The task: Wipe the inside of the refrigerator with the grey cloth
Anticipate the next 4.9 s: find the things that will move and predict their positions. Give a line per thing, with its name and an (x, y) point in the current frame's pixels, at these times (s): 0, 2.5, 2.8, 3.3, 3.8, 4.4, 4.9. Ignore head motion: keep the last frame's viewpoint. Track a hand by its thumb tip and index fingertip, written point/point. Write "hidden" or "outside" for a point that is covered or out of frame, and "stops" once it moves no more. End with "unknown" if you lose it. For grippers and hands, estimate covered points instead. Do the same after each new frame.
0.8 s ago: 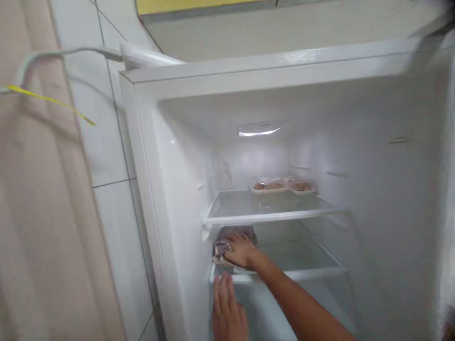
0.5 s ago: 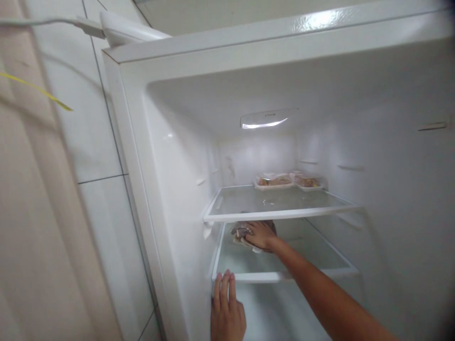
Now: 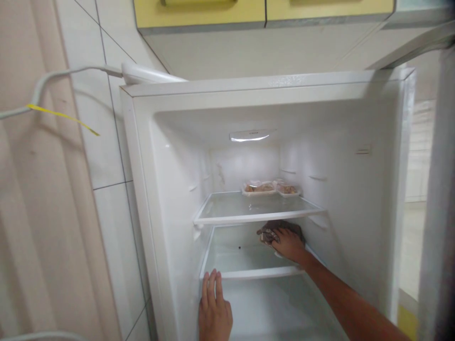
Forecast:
grey cloth: (282, 235) hidden (253, 262) (290, 252) (277, 229) (225, 247) (283, 255)
left hand: (218, 297)/(219, 276) (214, 316)/(221, 290) (212, 318)/(221, 291) (215, 302)/(223, 274) (222, 296)/(224, 273) stops

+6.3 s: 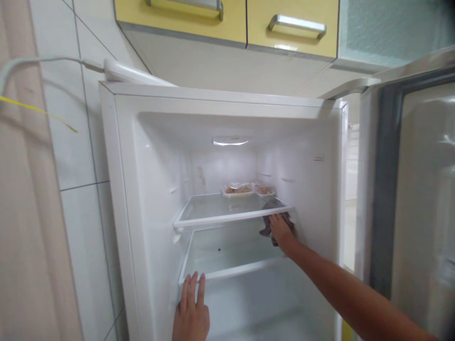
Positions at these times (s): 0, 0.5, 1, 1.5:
grey cloth: (277, 222) (276, 223) (276, 224) (295, 251)

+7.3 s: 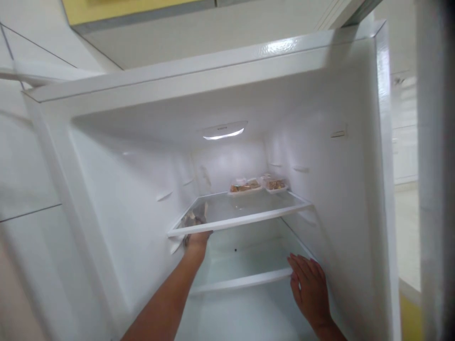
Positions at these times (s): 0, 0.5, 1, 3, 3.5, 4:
grey cloth: hidden hidden (191, 242) hidden (190, 272) hidden

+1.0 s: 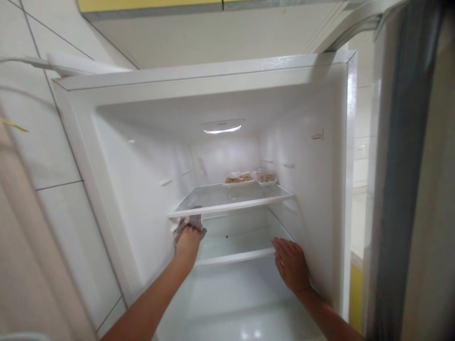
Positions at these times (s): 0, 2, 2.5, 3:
grey cloth: (189, 225) hidden (189, 249) hidden

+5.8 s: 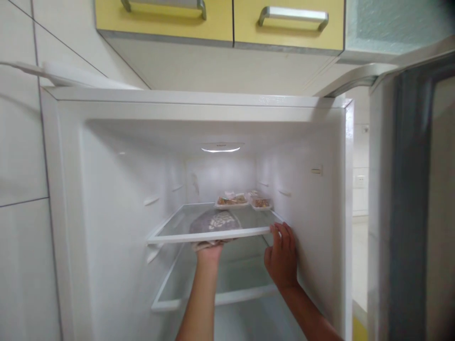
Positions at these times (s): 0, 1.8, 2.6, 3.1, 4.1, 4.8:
grey cloth: (215, 226) (135, 244) (221, 230) (220, 230) (263, 223) (186, 218)
left hand: (198, 222)/(208, 211) (163, 259)/(153, 251) (250, 249)/(253, 228) (155, 265)/(168, 239) (162, 268)/(168, 237) (167, 270)/(164, 238)
right hand: (275, 246)/(270, 227) (279, 261)/(268, 227) (240, 228)/(234, 213) (182, 234)/(200, 224) (248, 229)/(252, 221) (167, 230)/(175, 216)

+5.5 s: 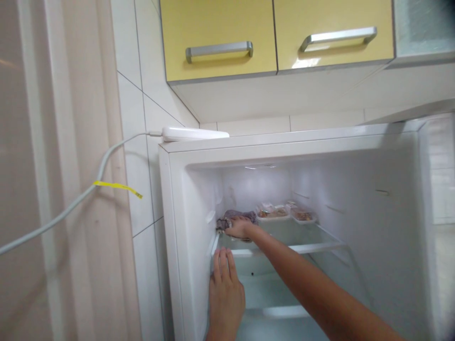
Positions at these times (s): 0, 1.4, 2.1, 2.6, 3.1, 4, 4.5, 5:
grey cloth: (237, 223) (299, 241) (252, 242) (318, 241) (366, 213) (315, 188) (321, 183) (337, 180)
right hand: (224, 232)/(226, 221) (285, 258)/(283, 236) (258, 266)/(245, 241) (326, 251)/(310, 241) (344, 233)/(321, 219) (309, 204)/(301, 190) (314, 199)/(307, 186) (319, 197)/(314, 181)

